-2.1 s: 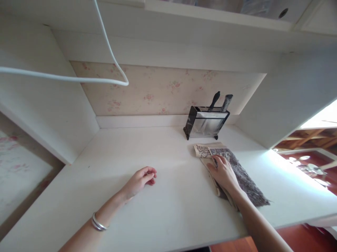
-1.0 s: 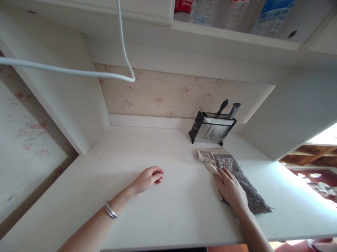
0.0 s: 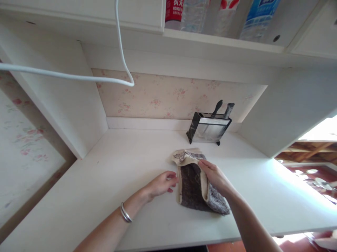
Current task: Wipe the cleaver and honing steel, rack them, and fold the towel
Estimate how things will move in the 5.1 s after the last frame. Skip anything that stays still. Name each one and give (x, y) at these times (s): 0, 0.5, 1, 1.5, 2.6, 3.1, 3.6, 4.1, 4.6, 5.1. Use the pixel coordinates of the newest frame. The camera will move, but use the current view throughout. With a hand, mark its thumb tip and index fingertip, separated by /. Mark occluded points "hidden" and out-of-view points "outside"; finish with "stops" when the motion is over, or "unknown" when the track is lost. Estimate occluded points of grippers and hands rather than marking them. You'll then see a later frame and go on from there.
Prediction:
brown and cream patterned towel: (199, 182) (184, 176) (195, 194) (182, 200) (169, 200) (171, 201) (168, 201) (167, 201) (159, 184) (152, 172)
left hand: (179, 177)/(179, 177) (149, 155)/(148, 150) (164, 181)/(163, 166) (152, 170)/(150, 174) (136, 226)/(142, 221) (155, 183)/(154, 177) (147, 180)/(148, 177) (143, 183)/(145, 180) (120, 157)/(121, 155) (124, 143)/(123, 144)
right hand: (199, 162)/(195, 161) (199, 141)/(190, 143) (215, 176)/(216, 181) (203, 166)/(205, 159) (211, 204)/(202, 196) (210, 177)/(210, 179) (202, 181)/(202, 180) (204, 183)/(202, 180) (188, 139)/(188, 139) (164, 134)/(165, 133)

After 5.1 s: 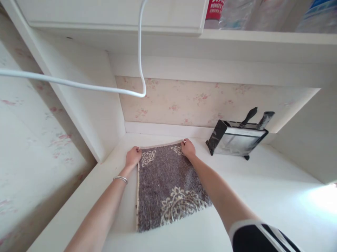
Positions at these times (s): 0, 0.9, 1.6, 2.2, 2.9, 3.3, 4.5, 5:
brown and cream patterned towel: (170, 183) (188, 210) (186, 183) (186, 184) (208, 194) (200, 185) (170, 188) (195, 196)
black and steel knife rack: (236, 140) (236, 140) (236, 140) (236, 140) (236, 140) (236, 140) (236, 140) (230, 140)
black-handled honing steel: (244, 123) (244, 123) (244, 123) (244, 123) (244, 123) (244, 123) (244, 123) (237, 121)
steel cleaver: (263, 122) (263, 122) (263, 122) (263, 122) (263, 122) (263, 122) (263, 122) (255, 122)
left hand: (141, 149)/(140, 149) (153, 249)/(166, 241) (167, 160)/(170, 154) (191, 174)/(183, 170) (200, 166)/(198, 168) (196, 175)/(189, 163) (162, 170)/(156, 164) (188, 161)/(184, 159)
right hand: (182, 142)/(183, 140) (240, 217)/(232, 216) (217, 167)/(217, 167) (202, 210)/(200, 189) (234, 191)/(236, 173) (211, 176)/(213, 166) (265, 134)/(272, 133) (251, 134)/(252, 136)

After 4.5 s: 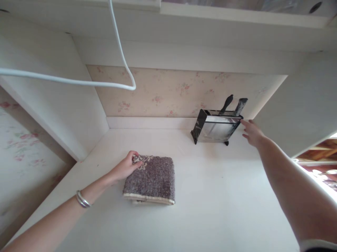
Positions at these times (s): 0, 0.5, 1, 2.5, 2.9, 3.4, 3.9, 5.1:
brown and cream patterned towel: (151, 179) (175, 183) stops
black and steel knife rack: (217, 128) (210, 128) (183, 128) (135, 128) stops
black-handled honing steel: (223, 110) (215, 110) (186, 109) (113, 68) (71, 98) (65, 199) (71, 207) (89, 194)
steel cleaver: (239, 109) (230, 110) (200, 109) (145, 109) (144, 106) (141, 107) (138, 87) (128, 175)
left hand: (143, 162)/(139, 158) (170, 152)/(167, 151) (167, 125)/(163, 121) (104, 39)/(97, 39) (57, 99)/(32, 86) (58, 230)/(53, 224) (74, 235)/(75, 231) (98, 197)/(99, 191)
right hand: (239, 120)/(246, 119) (228, 122)/(229, 123) (201, 121)/(202, 123) (149, 130)/(151, 120) (142, 110)/(147, 102) (139, 93)/(140, 90) (141, 65)/(145, 61) (128, 205)/(126, 206)

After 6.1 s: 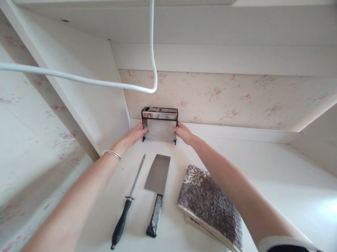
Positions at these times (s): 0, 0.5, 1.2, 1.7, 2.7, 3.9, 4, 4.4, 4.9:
brown and cream patterned towel: (210, 205) (210, 205) (196, 205) (177, 192) (173, 185) (178, 181) (178, 183) (176, 176) (177, 177)
black-handled honing steel: (129, 200) (129, 200) (129, 200) (129, 200) (129, 200) (130, 179) (132, 180) (130, 187) (130, 187)
steel cleaver: (158, 185) (158, 185) (158, 185) (153, 181) (148, 170) stops
left hand: (149, 128)/(147, 120) (145, 139)/(144, 133) (166, 195)/(167, 189) (153, 213)/(154, 198) (145, 193)/(146, 184) (126, 185)/(127, 176) (131, 184)/(131, 176) (188, 193)/(186, 198) (193, 198)/(193, 207)
right hand: (173, 127)/(172, 121) (190, 149)/(183, 142) (222, 215)/(207, 189) (197, 208)/(185, 182) (191, 202)/(184, 181) (188, 205)/(188, 180) (187, 208)/(188, 180) (188, 198)/(186, 179) (197, 206)/(191, 195)

